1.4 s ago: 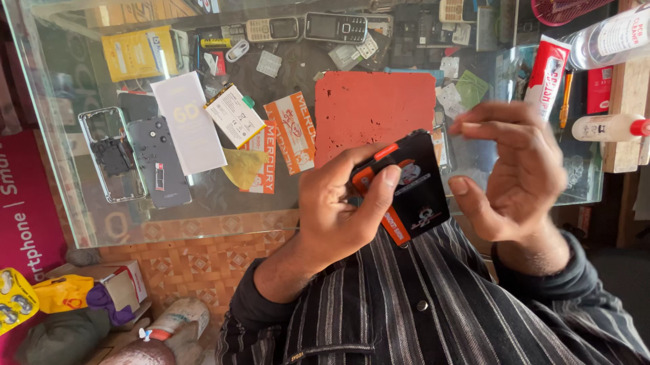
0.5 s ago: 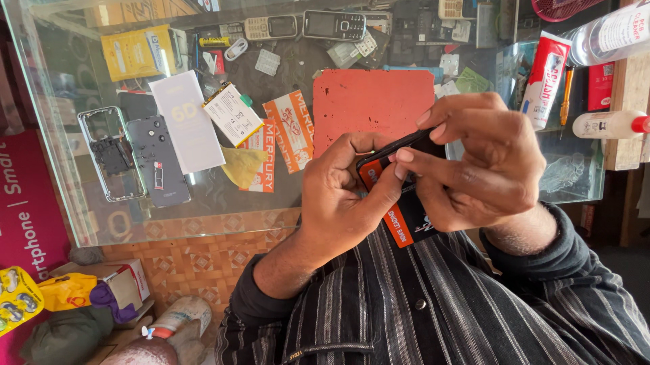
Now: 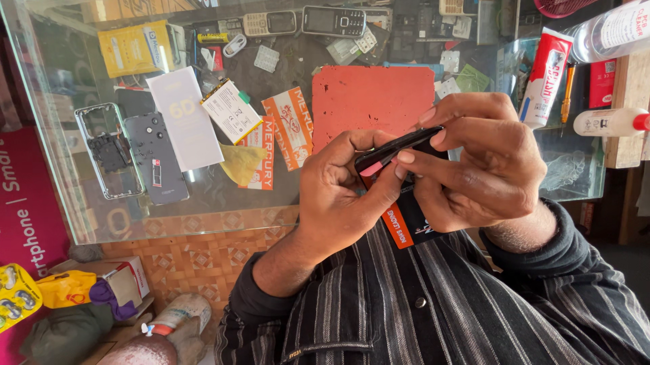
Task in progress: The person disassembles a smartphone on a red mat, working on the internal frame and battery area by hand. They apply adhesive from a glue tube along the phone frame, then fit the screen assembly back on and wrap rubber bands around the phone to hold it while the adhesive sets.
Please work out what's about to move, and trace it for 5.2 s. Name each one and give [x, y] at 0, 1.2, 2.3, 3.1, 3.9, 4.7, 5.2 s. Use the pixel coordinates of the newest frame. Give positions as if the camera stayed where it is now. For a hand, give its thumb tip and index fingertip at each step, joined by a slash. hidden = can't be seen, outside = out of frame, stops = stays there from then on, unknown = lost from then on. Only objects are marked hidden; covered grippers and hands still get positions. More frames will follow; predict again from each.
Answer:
backless smartphone with black and orange screen film: [408, 191] [400, 181] [383, 126] [383, 126] [383, 126] [382, 128] [378, 129]
left hand: [400, 167]/[394, 143] [384, 164]/[387, 148] [357, 163]/[345, 130] [356, 157]/[351, 134] [363, 158]/[354, 131] [373, 163]/[352, 139] [349, 128]/[331, 114]
right hand: [427, 158]/[406, 158] [418, 158]/[426, 132] [395, 150]/[392, 145] [380, 147]/[376, 138] [380, 145]/[371, 137] [377, 145]/[368, 138] [382, 144]/[366, 139]

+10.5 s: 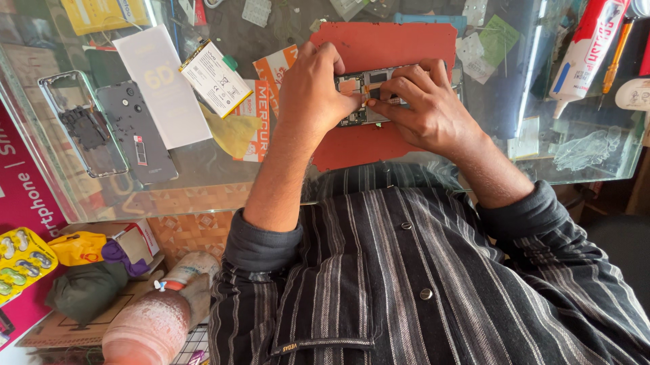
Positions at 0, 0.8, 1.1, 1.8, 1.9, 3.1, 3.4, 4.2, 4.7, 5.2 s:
left hand: [355, 97]/[334, 71] [356, 100]/[335, 70] [358, 101]/[334, 72] [358, 98]/[334, 73] [358, 97]/[337, 72] [364, 125]/[363, 101] [365, 123]/[363, 102] [366, 124]/[359, 107] stops
right hand: [391, 116]/[371, 105] [388, 116]/[372, 107] [384, 115]/[370, 106] [417, 119]/[405, 99] [435, 107]/[426, 93] [383, 131]/[380, 101] [385, 133]/[380, 107] [390, 140]/[391, 110] [386, 141]/[382, 112] [401, 143]/[412, 108]

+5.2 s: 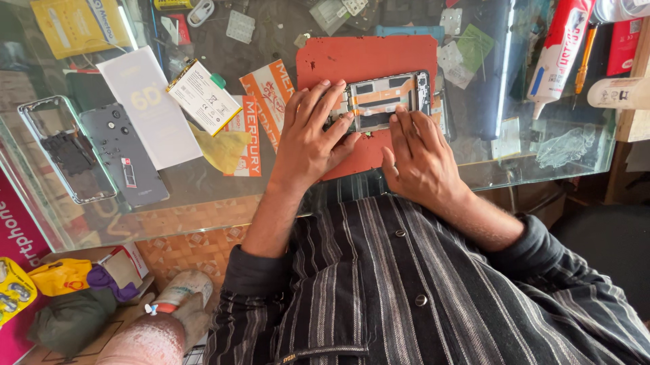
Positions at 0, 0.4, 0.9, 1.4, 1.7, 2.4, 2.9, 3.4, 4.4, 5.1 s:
right hand: [390, 150]/[398, 115] [365, 157]/[369, 120] [365, 157]/[369, 119] [370, 158]/[368, 121] [373, 155]/[365, 119] [372, 158]/[365, 122] [369, 157]/[364, 124] [371, 125]/[377, 121] [370, 112]/[389, 106] [366, 111]/[385, 102]

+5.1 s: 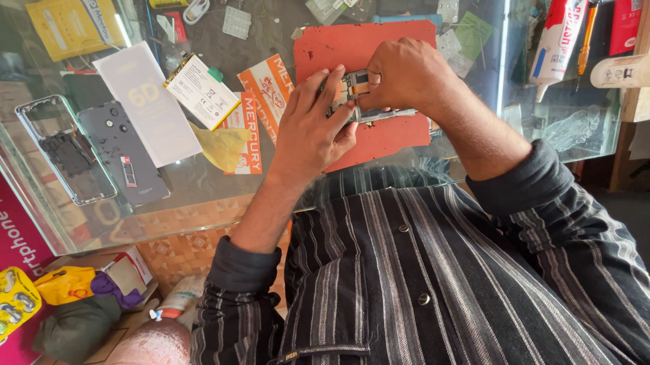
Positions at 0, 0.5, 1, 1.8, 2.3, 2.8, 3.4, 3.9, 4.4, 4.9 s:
backless smartphone with black and orange screen film: [375, 95] [375, 95] [374, 95] [376, 96] [377, 94] [377, 93] [377, 93] [376, 93] [369, 79] [373, 99]
left hand: [350, 123]/[347, 106] [355, 129]/[346, 101] [358, 127]/[349, 101] [359, 133]/[348, 104] [348, 135]/[345, 107] [344, 130]/[346, 107] [345, 130]/[345, 108] [340, 134]/[341, 101] [350, 121]/[302, 51] [358, 95]/[345, 64]
right hand: [366, 103]/[384, 94] [367, 100]/[385, 100] [364, 103]/[380, 97] [370, 101]/[383, 107] [405, 60]/[411, 65] [379, 122]/[370, 100] [377, 125]/[369, 106] [378, 125]/[371, 93] [404, 87]/[399, 74] [418, 115]/[409, 94]

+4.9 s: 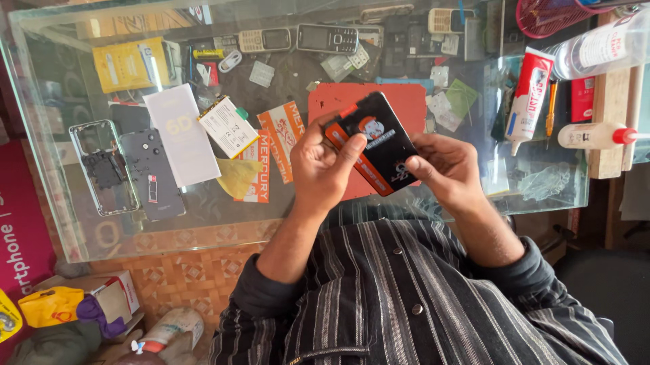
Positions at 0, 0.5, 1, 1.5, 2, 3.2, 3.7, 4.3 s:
backless smartphone with black and orange screen film: [372, 144] [380, 163] [359, 150] [379, 165] [343, 150] [409, 193] [419, 191] [443, 139]
left hand: [359, 139]/[349, 114] [364, 149]/[365, 134] [339, 127]/[338, 113] [353, 124]/[362, 114] [296, 113]/[300, 96] [402, 197]/[403, 179] [396, 196]/[405, 179] [393, 199]/[374, 156]
right hand: [411, 160]/[404, 142] [407, 173]/[411, 162] [389, 163]/[390, 155] [436, 173]/[411, 164] [479, 159]/[460, 175] [425, 199]/[437, 174] [438, 204]/[449, 173] [491, 129]/[474, 120]

